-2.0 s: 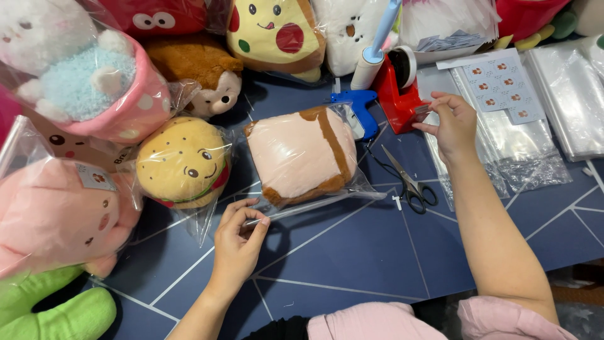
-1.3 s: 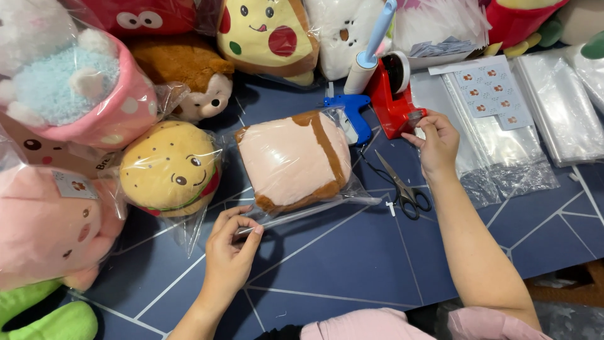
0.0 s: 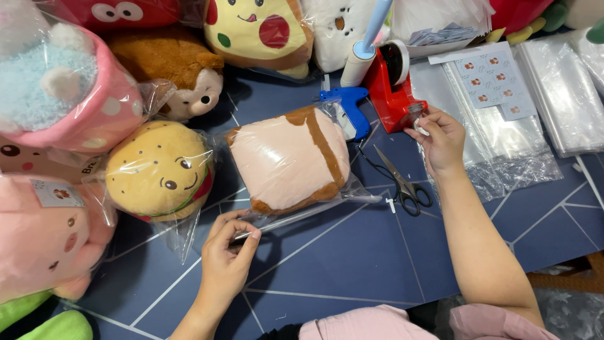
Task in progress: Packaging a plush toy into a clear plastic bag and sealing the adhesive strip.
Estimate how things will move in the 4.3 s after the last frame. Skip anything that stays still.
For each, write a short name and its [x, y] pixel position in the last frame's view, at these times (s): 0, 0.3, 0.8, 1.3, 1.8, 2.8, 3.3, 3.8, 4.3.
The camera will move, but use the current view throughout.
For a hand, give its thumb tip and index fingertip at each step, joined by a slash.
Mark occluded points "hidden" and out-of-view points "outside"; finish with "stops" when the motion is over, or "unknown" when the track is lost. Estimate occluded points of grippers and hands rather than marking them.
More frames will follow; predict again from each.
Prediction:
brown monkey plush in clear plastic bag: [288, 161] [288, 160] [288, 161] [290, 165] [287, 167] [288, 166] [286, 167] [281, 172] [283, 172]
small piece of clear tape: [416, 113] [417, 114] [436, 112] [290, 243] [278, 237] [276, 234] [277, 236] [272, 235] [264, 237]
left hand: [257, 231]/[257, 236] [255, 226]/[253, 230] [256, 234]/[257, 235] [261, 239]/[259, 240] [264, 242]/[263, 242] [267, 242]/[266, 243] [268, 244]/[266, 244] [258, 245]/[258, 245] [246, 248]/[244, 247]
right hand: [419, 121]/[420, 126] [418, 119]/[419, 124] [445, 110]/[442, 116] [293, 244]/[291, 243] [286, 239]/[279, 235] [285, 233]/[278, 229] [284, 244]/[282, 232] [294, 233]/[281, 225] [272, 242]/[268, 230]

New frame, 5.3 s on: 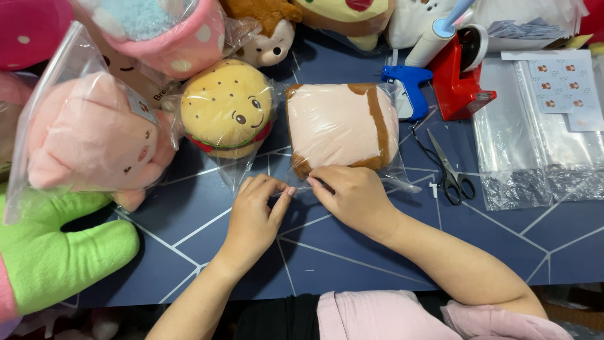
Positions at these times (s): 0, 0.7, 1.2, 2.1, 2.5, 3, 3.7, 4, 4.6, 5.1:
brown monkey plush in clear plastic bag: [341, 130] [338, 128] [341, 133] [360, 146] [330, 141] [380, 153] [365, 148] [368, 148] [365, 151] [343, 116]
left hand: [291, 187]/[288, 195] [296, 191]/[290, 198] [286, 205]/[284, 186] [339, 202]/[292, 125] [319, 198]/[301, 149] [336, 151]/[329, 116] [377, 168]/[377, 123] [378, 170]/[376, 125] [348, 217]/[325, 149] [325, 171]/[315, 119]
right hand: [310, 180]/[311, 177] [310, 179]/[329, 183] [436, 143]/[439, 157] [461, 159]/[443, 94] [377, 177]/[379, 140] [473, 192]/[453, 177] [379, 158]/[383, 115] [378, 161]/[380, 116] [404, 185]/[408, 140] [371, 154]/[375, 105]

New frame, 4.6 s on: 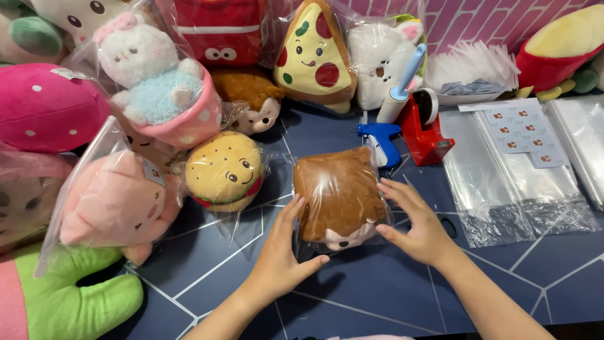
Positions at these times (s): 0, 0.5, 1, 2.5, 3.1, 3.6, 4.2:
brown monkey plush in clear plastic bag: [338, 198] [319, 170] [301, 143] [302, 138] [305, 143] stops
left hand: [328, 258]/[303, 199] [309, 219]/[295, 174] [297, 191]/[279, 151] [329, 247]/[325, 209] [324, 236]/[289, 193] [318, 216]/[282, 180] [308, 218]/[274, 187]
right hand: [378, 227]/[377, 186] [349, 201]/[346, 159] [333, 170]/[327, 131] [335, 161]/[339, 111] [367, 163]/[365, 159] [349, 149]/[349, 135] [356, 145]/[357, 144]

